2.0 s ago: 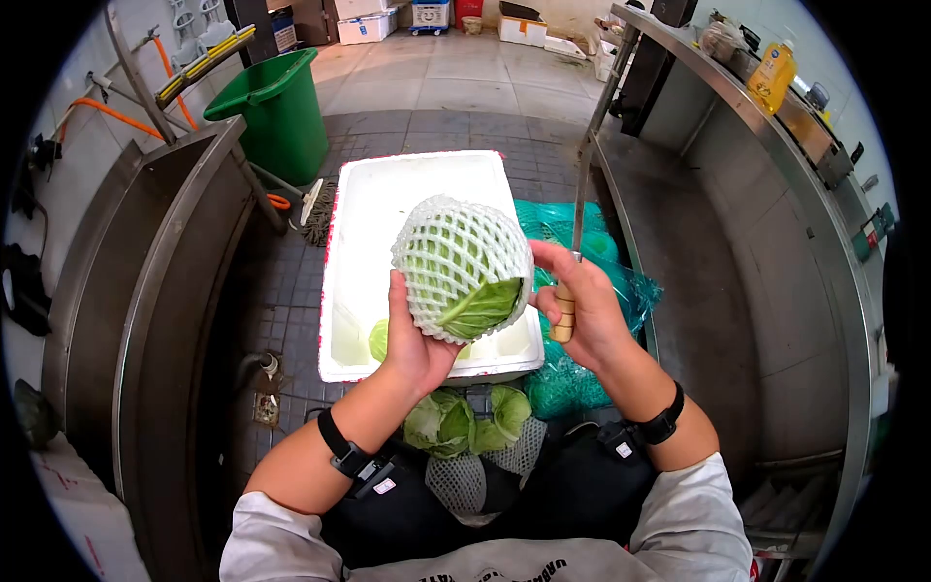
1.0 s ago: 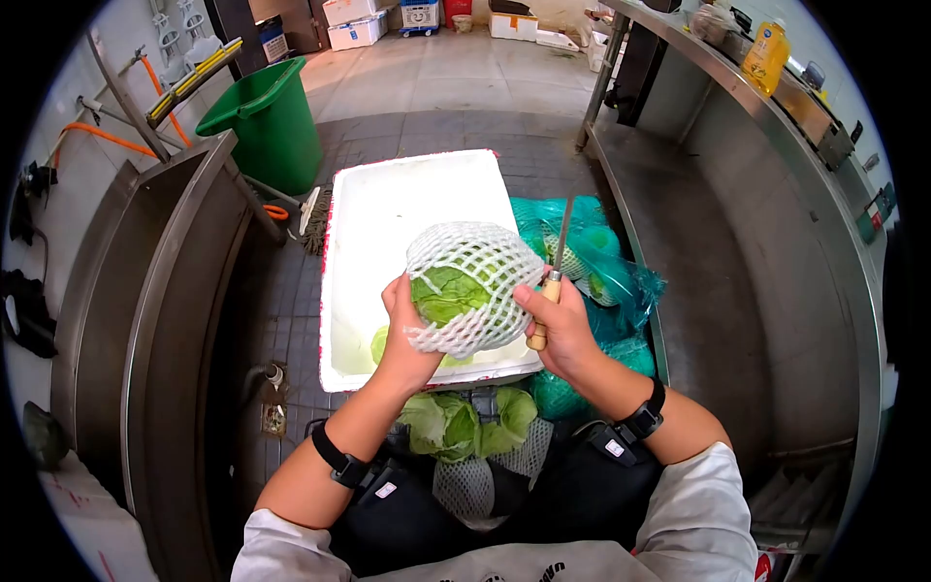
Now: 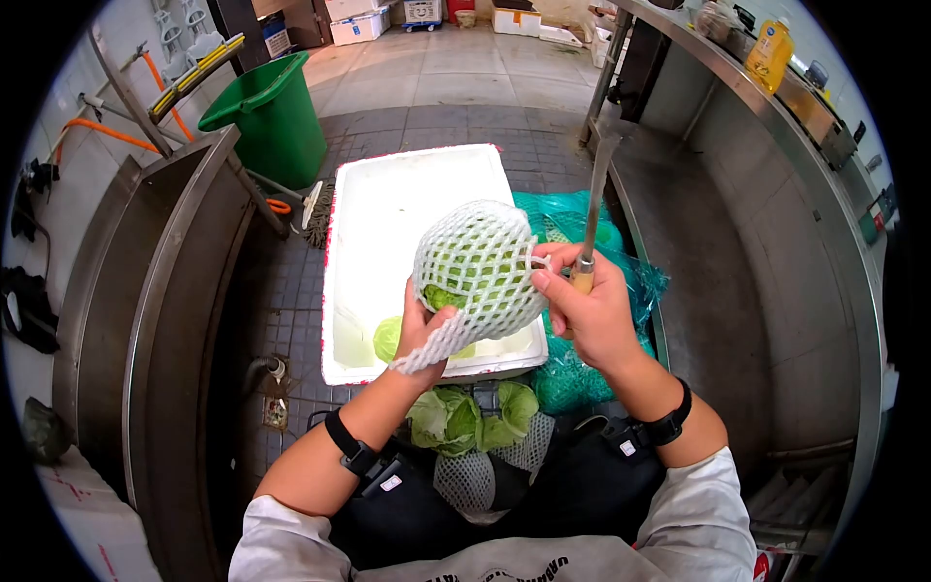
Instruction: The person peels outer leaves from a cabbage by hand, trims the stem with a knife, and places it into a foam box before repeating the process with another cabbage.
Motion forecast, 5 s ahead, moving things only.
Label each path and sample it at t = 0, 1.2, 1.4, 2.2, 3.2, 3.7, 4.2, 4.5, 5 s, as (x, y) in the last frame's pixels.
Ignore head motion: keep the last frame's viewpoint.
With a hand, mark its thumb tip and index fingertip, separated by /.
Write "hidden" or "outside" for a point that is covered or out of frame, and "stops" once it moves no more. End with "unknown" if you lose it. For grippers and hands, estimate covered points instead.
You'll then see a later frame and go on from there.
large green cabbage: (473, 266) (462, 257) (456, 253) (465, 261) (446, 285) (340, 250) (369, 252) (369, 248) (378, 245)
curved knife with wooden handle: (588, 247) (599, 246) (569, 246) (655, 227) (675, 216) (517, 347) (515, 366) (519, 373) (513, 348)
white foam net sleeve: (477, 272) (393, 288) (394, 279) (348, 321) (559, 250) (466, 441) (498, 433) (488, 424) (485, 465)
left hand: (458, 296)/(438, 260) (427, 271)/(466, 257) (412, 268)/(467, 259) (388, 266)/(462, 258) (351, 264)/(451, 248) (269, 284)/(358, 214) (291, 272)/(361, 222) (292, 271)/(366, 222) (296, 269)/(374, 224)
right hand: (539, 273)/(550, 273) (541, 285)/(540, 244) (515, 297)/(533, 242) (586, 258)/(606, 246) (648, 203)/(641, 202) (507, 386)/(505, 375) (517, 390)/(512, 383) (519, 390)/(512, 384) (500, 361)/(508, 365)

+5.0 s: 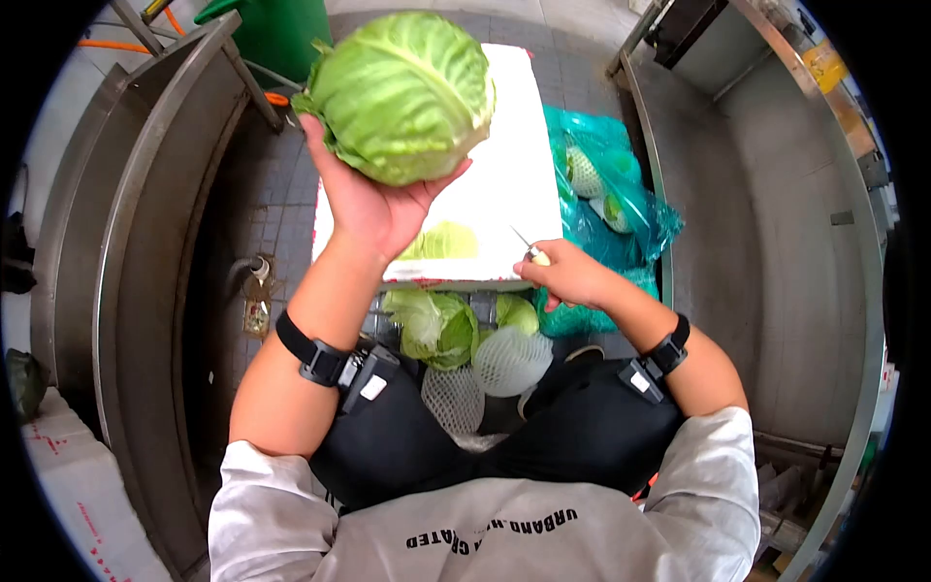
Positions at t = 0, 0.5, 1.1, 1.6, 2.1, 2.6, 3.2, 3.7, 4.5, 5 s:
large green cabbage: (402, 97) (500, 143) (511, 144) (510, 145) (521, 146) (504, 136) (353, 85) (503, 138) (536, 149) (534, 157)
curved knife with wooden handle: (532, 250) (615, 171) (615, 174) (628, 169) (633, 166) (644, 158) (597, 224) (619, 166) stops
broad green cabbage leaf: hidden hidden (545, 145) (551, 142) (568, 146) (590, 107) (557, 268) (508, 308) stops
dark green cabbage leaf: hidden hidden hidden hidden hidden hidden hidden hidden (501, 131) (489, 150)
left hand: (295, 112)/(396, 81) (454, 141)/(458, 126) (528, 189)/(452, 120) (523, 180)/(456, 124) (556, 206)/(458, 115) (536, 178)/(450, 123) (286, 107)/(353, 76) (529, 201)/(439, 95) (486, 160)/(451, 100) (492, 170)/(468, 124)
right hand: (517, 263)/(524, 270) (554, 195)/(574, 135) (550, 197)/(573, 126) (572, 183)/(580, 125) (578, 179)/(585, 132) (596, 148)/(592, 138) (587, 260)/(570, 233) (613, 160)/(558, 155) (609, 162)/(564, 164) (605, 167)/(562, 163)

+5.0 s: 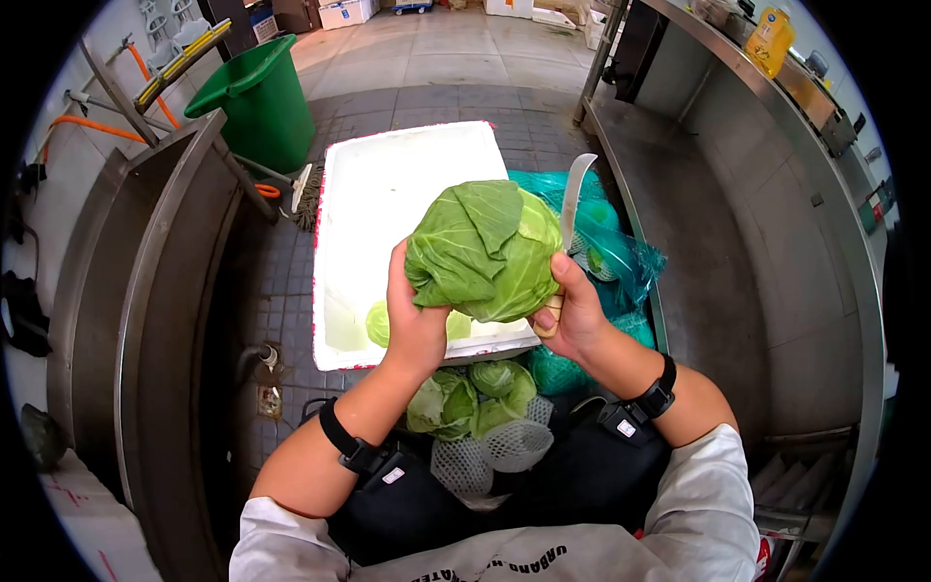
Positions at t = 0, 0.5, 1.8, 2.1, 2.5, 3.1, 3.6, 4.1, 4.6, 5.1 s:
large green cabbage: (493, 252) (497, 253) (609, 200) (527, 226) (475, 250) (488, 255) (494, 248) (508, 233) (528, 227) (543, 240)
curved knife with wooden handle: (564, 247) (566, 245) (650, 182) (611, 240) (559, 249) (558, 255) (562, 257) (563, 259) (558, 292) (561, 312)
dark green cabbage leaf: (455, 247) (436, 246) (492, 384) (501, 384) stops
crumpled green cabbage leaf: hidden hidden hidden hidden (448, 264) (461, 269) (458, 260) (410, 265) (403, 258) (418, 272)
left hand: (455, 274)/(433, 229) (432, 247)/(435, 227) (455, 385)/(459, 330) (522, 326)/(452, 224) (494, 294)/(415, 215) (510, 303)/(424, 216) (504, 294)/(470, 210) (424, 261)/(407, 226) (408, 253)/(412, 238) (412, 269)/(426, 258)
right hand: (556, 250)/(520, 251) (564, 251)/(520, 251) (672, 216)/(602, 198) (587, 258)/(560, 217) (532, 250)/(520, 236) (528, 252)/(513, 252) (539, 243)/(513, 248) (569, 222)/(511, 233) (586, 220)/(514, 221) (592, 228)/(518, 228)

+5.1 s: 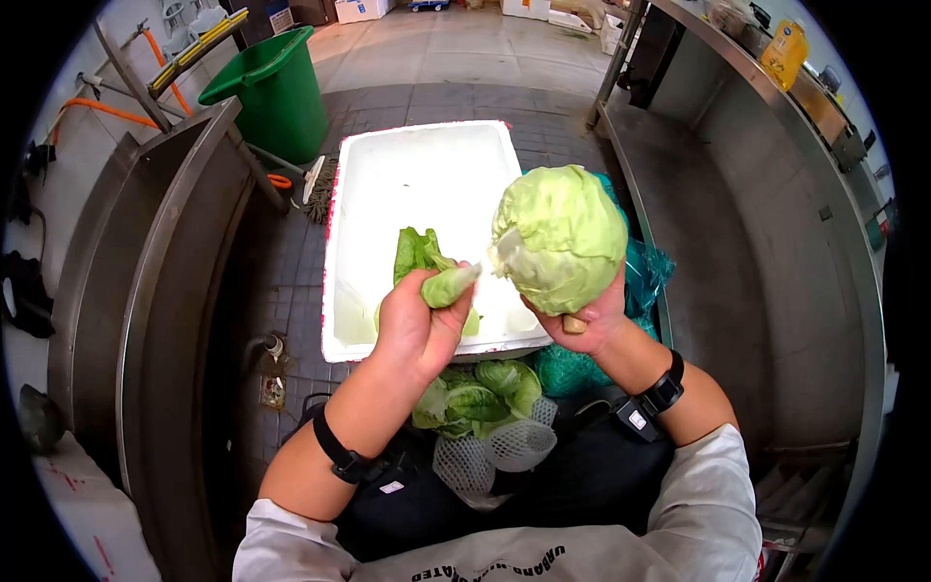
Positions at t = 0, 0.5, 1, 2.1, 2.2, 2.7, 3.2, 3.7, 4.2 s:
large green cabbage: (560, 240) (592, 226) (483, 249) (503, 253) (506, 250) (504, 263) (511, 266) (536, 249) (548, 254)
curved knife with wooden handle: (575, 313) (615, 236) (590, 246) (570, 261) (575, 259) (581, 249) (580, 247) (595, 232) (575, 234)
crumpled green cabbage leaf: (432, 268) (465, 405) stops
bunch of pale cabbage leaves: hidden hidden hidden (467, 241) (467, 238) (407, 236) (413, 240) (417, 245) (436, 260)
left hand: (428, 263)/(442, 253) (507, 356)/(495, 294) (494, 277)/(434, 204) (469, 251)/(455, 204) (464, 245)/(459, 203) (395, 215)/(410, 215) (446, 243)/(435, 216) (461, 249)/(452, 221) (453, 253)/(447, 230)
right hand: (608, 230)/(535, 227) (648, 217)/(585, 213) (561, 238)/(537, 235) (508, 299)/(540, 225) (510, 299)/(541, 223) (541, 289)/(539, 228) (560, 277)/(538, 231) (608, 252)/(552, 245) (613, 235)/(542, 236)

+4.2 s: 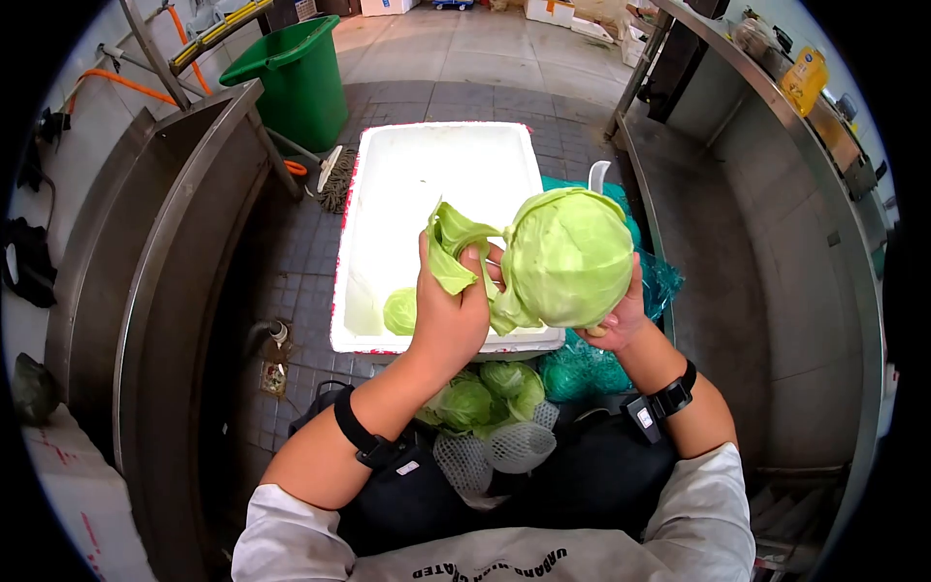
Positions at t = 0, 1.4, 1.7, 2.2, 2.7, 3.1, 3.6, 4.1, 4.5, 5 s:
large green cabbage: (569, 258) (578, 258) (538, 247) (540, 257) (542, 260) (546, 264) (551, 255) (542, 266) (532, 268) (533, 262)
curved knife with wooden handle: (596, 240) (586, 246) (583, 262) (592, 258) (599, 256) (592, 256) (606, 253) (608, 275) (598, 276) (587, 302)
bunch of pale cabbage leaves: (463, 255) (468, 261) (459, 250) (455, 253) (450, 253) (430, 232) (456, 222) (432, 227) (422, 224) (421, 227)
left hand: (480, 249)/(474, 226) (512, 271)/(512, 234) (477, 251)/(480, 227) (515, 259)/(492, 219) (485, 237)/(475, 224) (432, 219)/(444, 218) (496, 244)/(477, 219) (482, 236)/(477, 227) (478, 231)/(466, 207) (459, 221)/(470, 205)
right hand: (633, 244)/(564, 239) (627, 231)/(557, 232) (600, 234)/(542, 243) (589, 251)/(552, 262) (598, 254)/(555, 264) (606, 252)/(546, 260) (608, 257)/(555, 256) (589, 274)/(559, 281) (572, 279)/(550, 283) (592, 260)/(543, 266)

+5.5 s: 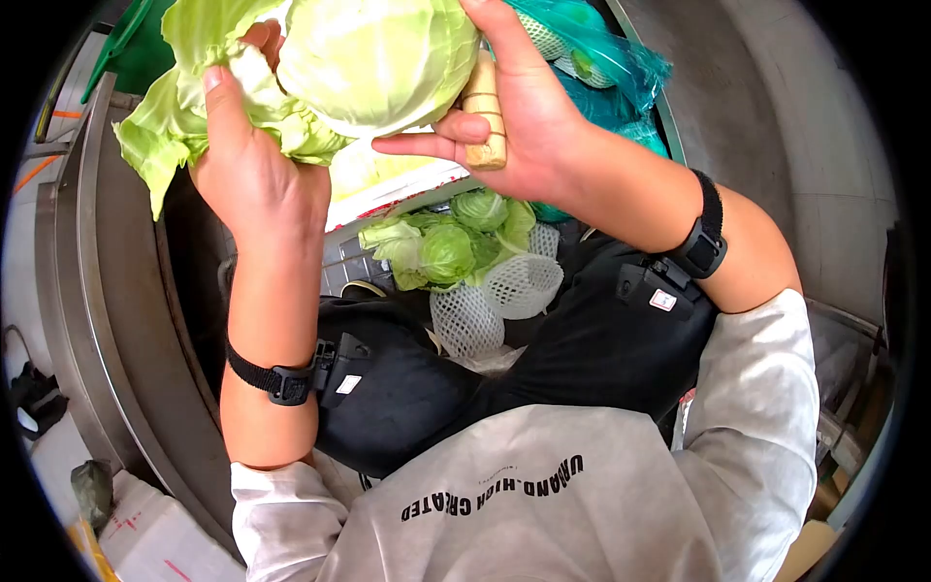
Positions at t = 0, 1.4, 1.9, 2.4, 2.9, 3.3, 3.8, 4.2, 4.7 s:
large green cabbage: (378, 49) outside outside (344, 24) (321, 21) (334, 50) (296, 63) (287, 68) (289, 86)
curved knife with wooden handle: (482, 90) outside outside outside outside outside outside outside (424, 20)
bunch of pale cabbage leaves: (211, 87) (485, 219) stops
left hand: (215, 68)/(256, 24) (489, 249)/(509, 200) (445, 118)/(465, 100) (201, 79)/(350, 22) (433, 109)/(173, 33) (156, 137)/(308, 16) (161, 120)/(289, 23) (154, 121)/(273, 24) (166, 130)/(286, 25)
right hand: outside/(384, 49) outside outside (415, 61)/(408, 16) (412, 22)/(412, 4) (471, 4)/(402, 14) outside outside/(445, 12) (440, 42)/(440, 18)

